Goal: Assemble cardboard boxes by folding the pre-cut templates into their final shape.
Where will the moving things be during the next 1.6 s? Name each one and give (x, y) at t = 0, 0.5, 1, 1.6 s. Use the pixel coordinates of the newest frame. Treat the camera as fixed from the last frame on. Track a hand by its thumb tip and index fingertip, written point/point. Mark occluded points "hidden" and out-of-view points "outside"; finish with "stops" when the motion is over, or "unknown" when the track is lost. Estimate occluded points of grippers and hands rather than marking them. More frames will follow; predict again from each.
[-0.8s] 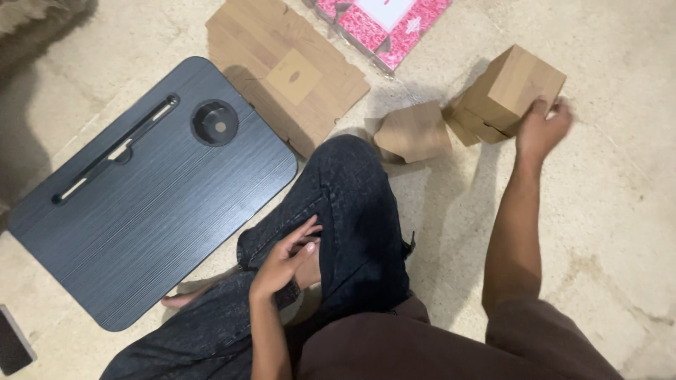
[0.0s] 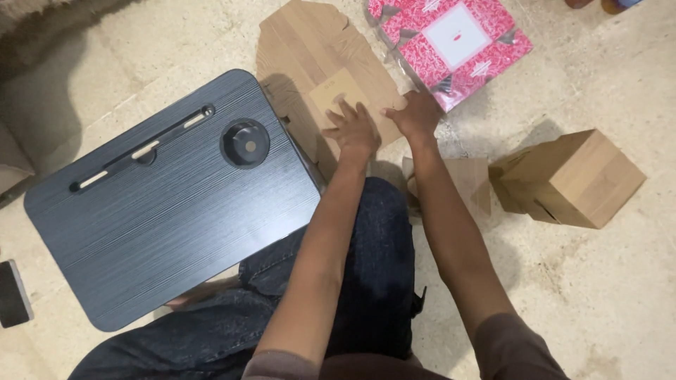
flat brown cardboard template: (330, 90) (333, 89) (372, 104) (261, 249)
left hand: (371, 143)/(357, 108) (390, 148)/(363, 94) (394, 150)/(401, 122) (319, 346)/(343, 297)
right hand: (384, 112)/(403, 98) (395, 95)/(403, 97) (460, 94)/(426, 91) (336, 207)/(292, 174)

